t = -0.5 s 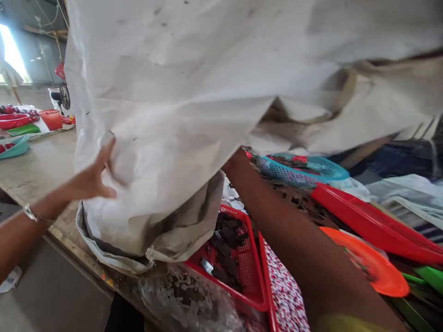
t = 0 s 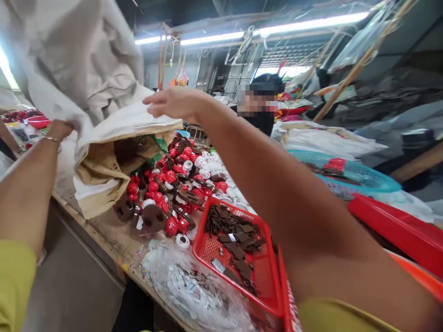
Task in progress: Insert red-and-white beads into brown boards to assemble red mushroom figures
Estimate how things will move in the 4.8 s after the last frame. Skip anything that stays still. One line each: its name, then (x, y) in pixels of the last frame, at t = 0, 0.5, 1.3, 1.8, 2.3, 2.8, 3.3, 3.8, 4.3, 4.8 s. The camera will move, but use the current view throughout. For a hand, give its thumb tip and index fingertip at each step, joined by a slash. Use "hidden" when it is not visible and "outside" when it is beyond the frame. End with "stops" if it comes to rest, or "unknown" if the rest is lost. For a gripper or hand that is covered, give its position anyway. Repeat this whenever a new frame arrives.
large white sack with brown and green lining: (93, 101) (62, 150) stops
red-and-white figure with round brown base: hidden (156, 255) (148, 251) (155, 303) outside outside (192, 322) (187, 314) (193, 309) (193, 306)
small bunch of red-and-white beads: hidden hidden hidden hidden hidden hidden hidden hidden (218, 304) (202, 303)
right hand: (150, 110)/(149, 104) (206, 216)/(198, 209) (144, 259)/(150, 231) unknown

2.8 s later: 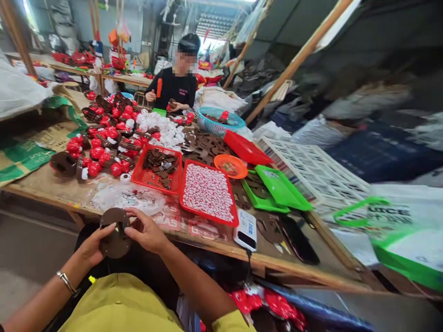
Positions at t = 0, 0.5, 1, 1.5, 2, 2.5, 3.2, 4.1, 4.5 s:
red-and-white figure with round brown base: (116, 232) (137, 206) (134, 204) (138, 202) (138, 200) (124, 196) (121, 195) (113, 202) (113, 201)
small bunch of red-and-white beads: hidden hidden hidden (150, 189) (143, 196) (131, 192) (127, 191) (120, 198) (120, 196)
left hand: (116, 222)/(121, 215) (132, 194)/(138, 196) (131, 194)/(135, 194) (132, 190)/(136, 191) (131, 189)/(136, 191) (116, 185)/(123, 186) (114, 184)/(123, 187) (104, 190)/(113, 191) (104, 188)/(115, 189)
right hand: (126, 230)/(123, 210) (190, 191)/(189, 188) unknown

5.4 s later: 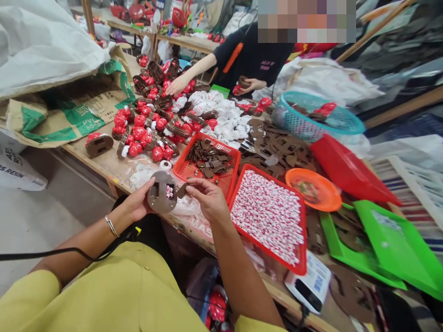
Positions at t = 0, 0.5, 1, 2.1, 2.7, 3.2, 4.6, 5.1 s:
red-and-white figure with round brown base: (162, 193) (160, 194) (160, 194) (162, 196) (164, 196) (155, 189) (147, 185) (159, 184)
small brown cover plate: (182, 190) (181, 185) (172, 190) (174, 192) (172, 190) hidden hidden hidden
left hand: (155, 179)/(164, 183) (150, 180)/(161, 182) (149, 181)/(161, 182) (153, 184)/(158, 183) (155, 185)/(159, 184) (146, 181)/(153, 181) (137, 174)/(144, 175) (150, 179)/(156, 182)
right hand: (186, 188)/(188, 182) (186, 188)/(190, 181) (176, 195)/(176, 189) (177, 198)/(176, 196) (174, 198)/(173, 199) (161, 202)/(161, 192) (176, 192)/(174, 185) (156, 189)/(153, 184)

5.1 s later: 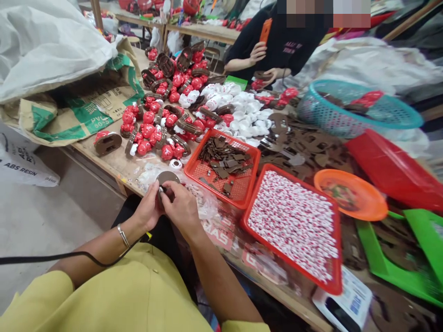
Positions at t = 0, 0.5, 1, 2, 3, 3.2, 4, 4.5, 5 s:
red-and-white figure with round brown base: (167, 186) (160, 196) (171, 206) (176, 208) (167, 198) stops
small bunch of red-and-white beads: hidden hidden hidden (170, 203) (160, 195) (159, 193) hidden hidden hidden
left hand: (157, 181)/(165, 184) (153, 184)/(162, 182) (164, 194)/(172, 191) (168, 192)/(180, 197) (157, 184)/(170, 186) (155, 181)/(168, 184) (158, 187)/(169, 189) stops
right hand: (165, 192)/(161, 186) (298, 204)/(293, 199) (279, 223)/(274, 221) (184, 198)/(176, 190) (221, 186)/(222, 184) (232, 181)/(228, 174) (169, 207)/(162, 202) (166, 209)/(159, 206) (160, 210)/(156, 204)

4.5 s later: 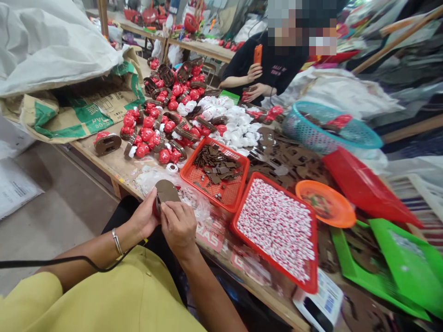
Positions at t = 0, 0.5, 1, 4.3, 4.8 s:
red-and-white figure with round brown base: (167, 198) (166, 196) (165, 193) outside outside
left hand: (157, 188)/(166, 189) (155, 187)/(169, 189) (161, 186)/(162, 179) unknown
right hand: (164, 208)/(157, 205) (159, 208)/(155, 202) (177, 202)/(175, 189) outside outside/(259, 318)

